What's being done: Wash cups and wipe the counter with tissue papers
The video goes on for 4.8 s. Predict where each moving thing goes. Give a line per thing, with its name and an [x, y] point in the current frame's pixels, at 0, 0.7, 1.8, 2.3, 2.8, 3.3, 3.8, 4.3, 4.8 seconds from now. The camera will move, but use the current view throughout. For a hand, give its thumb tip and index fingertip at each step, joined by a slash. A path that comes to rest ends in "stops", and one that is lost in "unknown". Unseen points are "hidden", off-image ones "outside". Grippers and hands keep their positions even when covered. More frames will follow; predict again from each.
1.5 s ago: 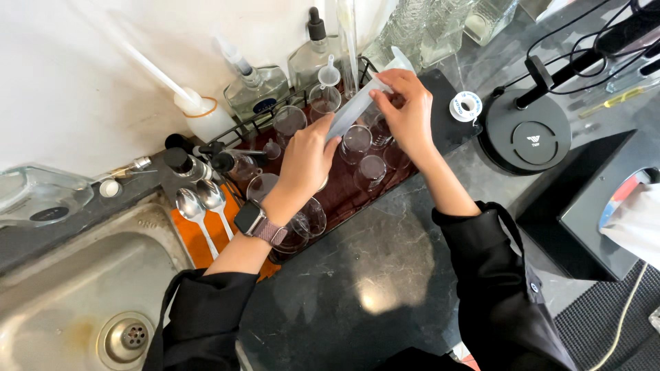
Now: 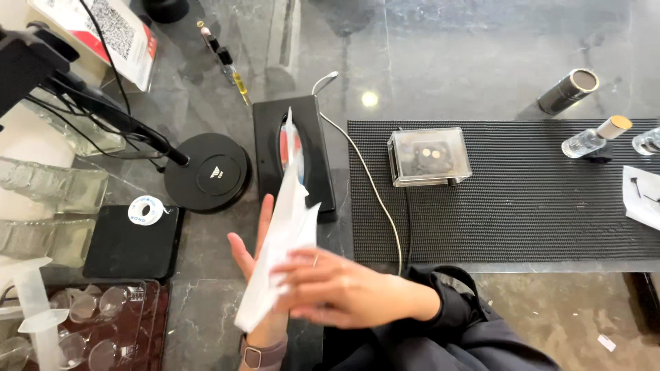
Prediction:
white tissue paper: [278, 247] [427, 305] outside outside outside outside outside outside outside
left hand: [232, 234]/[269, 194] [443, 263]/[490, 256] outside outside outside outside outside outside outside
right hand: [295, 309]/[279, 295] [496, 310]/[480, 249] outside outside outside outside outside outside outside

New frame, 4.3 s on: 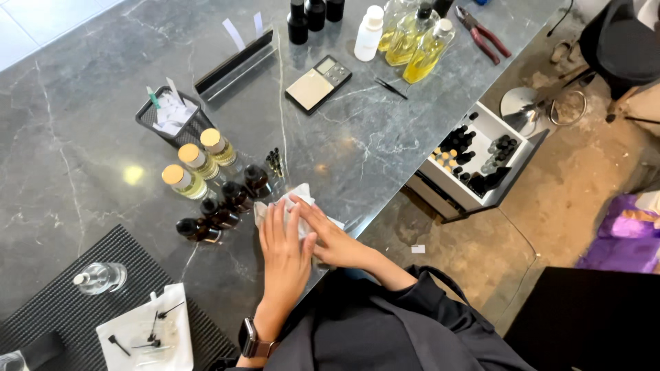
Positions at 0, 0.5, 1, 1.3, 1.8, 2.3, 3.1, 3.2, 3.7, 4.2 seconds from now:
white tissue paper: [299, 209] [322, 191] [362, 93] [299, 82] [328, 68] [313, 71] [304, 92] [322, 78] [302, 74] [267, 142]
left hand: [310, 234]/[299, 208] [327, 220]/[296, 181] [320, 119]/[277, 70] [307, 124]/[268, 82] [319, 126]/[276, 83] [319, 125]/[281, 83] [308, 121]/[275, 85] [314, 121]/[275, 84] [316, 120]/[280, 76] [371, 161]/[350, 139]
right hand: [301, 242]/[290, 206] [330, 213]/[311, 200] [374, 96]/[366, 73] [309, 112]/[291, 100] [343, 91]/[322, 92] [313, 83]/[304, 83] [304, 110]/[302, 115] [317, 95]/[311, 99] [304, 78]/[298, 81] [276, 134]/[272, 145]

